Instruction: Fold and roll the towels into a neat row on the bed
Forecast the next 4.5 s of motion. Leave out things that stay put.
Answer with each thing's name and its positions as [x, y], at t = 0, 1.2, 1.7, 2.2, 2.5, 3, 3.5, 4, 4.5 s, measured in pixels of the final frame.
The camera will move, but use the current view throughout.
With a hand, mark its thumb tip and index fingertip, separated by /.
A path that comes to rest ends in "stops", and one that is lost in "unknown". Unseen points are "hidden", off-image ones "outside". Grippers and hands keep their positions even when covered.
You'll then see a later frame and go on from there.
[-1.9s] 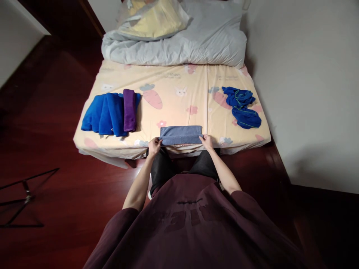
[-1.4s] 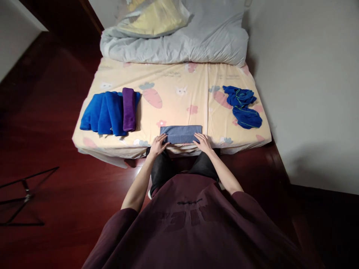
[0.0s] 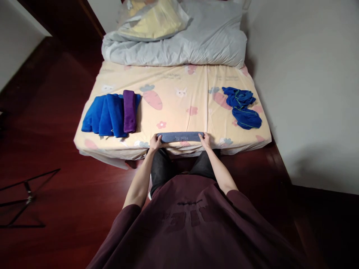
grey towel with white lettering: [181, 137] [180, 137] [175, 137] [180, 136] [180, 134] [167, 121] [136, 115] stops
left hand: [161, 136]/[161, 136] [160, 135]/[160, 136] [160, 141]/[159, 134] [173, 135]/[173, 137] [166, 126]/[166, 128] [161, 120]/[155, 109] [149, 134]/[146, 129] [145, 132]/[141, 126] [147, 131]/[144, 127]
right hand: [198, 133]/[200, 133] [198, 133]/[200, 136] [191, 133]/[191, 129] [187, 137]/[187, 131] [187, 140]/[187, 131] [159, 121]/[161, 115] [118, 115]/[124, 107] [117, 111]/[123, 105] [123, 112]/[126, 105]

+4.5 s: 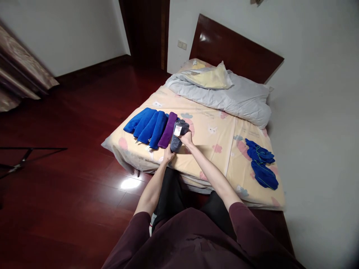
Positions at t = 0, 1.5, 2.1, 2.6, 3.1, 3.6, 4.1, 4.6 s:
grey towel with white lettering: [178, 136] [177, 130] [183, 132] [186, 134] [181, 130] [179, 133] stops
blue towel with green trim: [264, 176] [264, 176] [264, 176] [264, 176] [265, 175] [268, 175] [231, 180] [226, 184]
left hand: [175, 152]/[174, 147] [177, 159]/[174, 150] [175, 145]/[176, 143] [181, 152]/[183, 148] [170, 146]/[173, 143] [196, 183]/[200, 178] [219, 186]/[223, 182] [212, 187]/[218, 184]

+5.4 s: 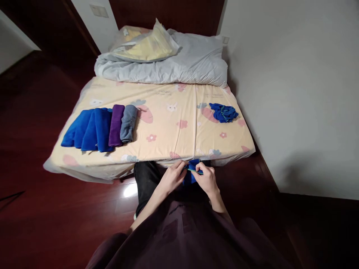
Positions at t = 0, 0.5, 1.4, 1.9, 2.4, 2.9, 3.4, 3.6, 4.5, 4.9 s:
blue towel with green trim: [192, 170] [176, 175] [146, 168] [170, 149] [180, 150] [184, 110] [183, 128] [183, 133] stops
left hand: [187, 170]/[191, 166] [149, 161]/[153, 159] [77, 149]/[73, 152] [89, 141]/[93, 140] unknown
right hand: [192, 167]/[195, 173] [186, 178]/[190, 179] [214, 162]/[207, 160] [240, 142]/[237, 141] [246, 134]/[247, 137] [250, 101]/[249, 101] [225, 140]/[223, 140] [221, 146]/[219, 147] [204, 145]/[204, 140] [173, 145]/[173, 138]

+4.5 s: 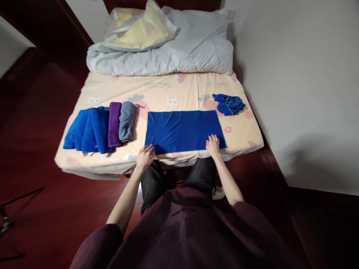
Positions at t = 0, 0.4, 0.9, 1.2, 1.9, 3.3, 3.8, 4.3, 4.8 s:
left hand: [155, 152]/[156, 148] [169, 150]/[167, 142] [169, 150]/[167, 142] [179, 146]/[178, 139] [165, 134]/[162, 128] [164, 129]/[161, 123] [154, 137]/[150, 130] stops
right hand: [207, 141]/[207, 136] [174, 143]/[174, 136] [210, 137]/[214, 132] [211, 137]/[215, 131] [211, 137]/[214, 132] [211, 137]/[214, 132] [212, 137]/[214, 132] [193, 122]/[194, 117] [207, 115]/[210, 110]

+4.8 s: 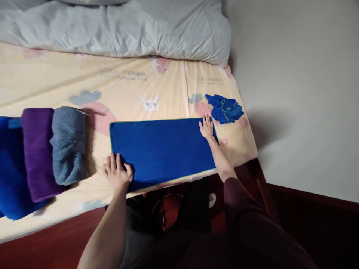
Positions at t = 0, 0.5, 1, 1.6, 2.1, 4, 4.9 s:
blue towel with green trim: [165, 152] [165, 152] [165, 152] [165, 152] [165, 152] [173, 151] [185, 168]
left hand: [129, 165]/[119, 152] [128, 165]/[120, 154] [128, 202]/[117, 191] [165, 193]/[168, 178] [169, 185]/[172, 178] [171, 118]/[173, 116] [164, 100]/[166, 99]
right hand: [201, 124]/[204, 117] [219, 165]/[220, 157] [207, 200]/[204, 192] [181, 187]/[181, 184] [180, 179]/[180, 177] [181, 181]/[178, 177] [224, 184]/[217, 181]

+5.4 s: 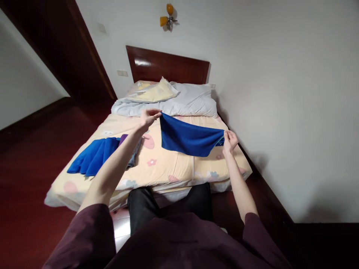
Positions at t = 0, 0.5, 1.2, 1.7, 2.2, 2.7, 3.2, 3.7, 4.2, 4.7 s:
blue towel with green trim: [190, 137] [181, 138] [176, 167] [173, 139] [174, 160] [175, 161] [174, 162] [174, 164] [174, 167] [174, 167]
left hand: [164, 113]/[161, 112] [149, 117]/[145, 112] [139, 152]/[136, 148] [144, 133]/[140, 130] [150, 176]/[149, 172] [151, 178]/[149, 177] unknown
right hand: [225, 130]/[226, 131] [218, 127]/[221, 125] [213, 150]/[215, 147] [202, 134]/[206, 133] [195, 169]/[197, 169] [196, 172]/[200, 174] [195, 173]/[201, 175] [193, 165]/[198, 166] [191, 151]/[193, 151] [191, 148]/[192, 148]

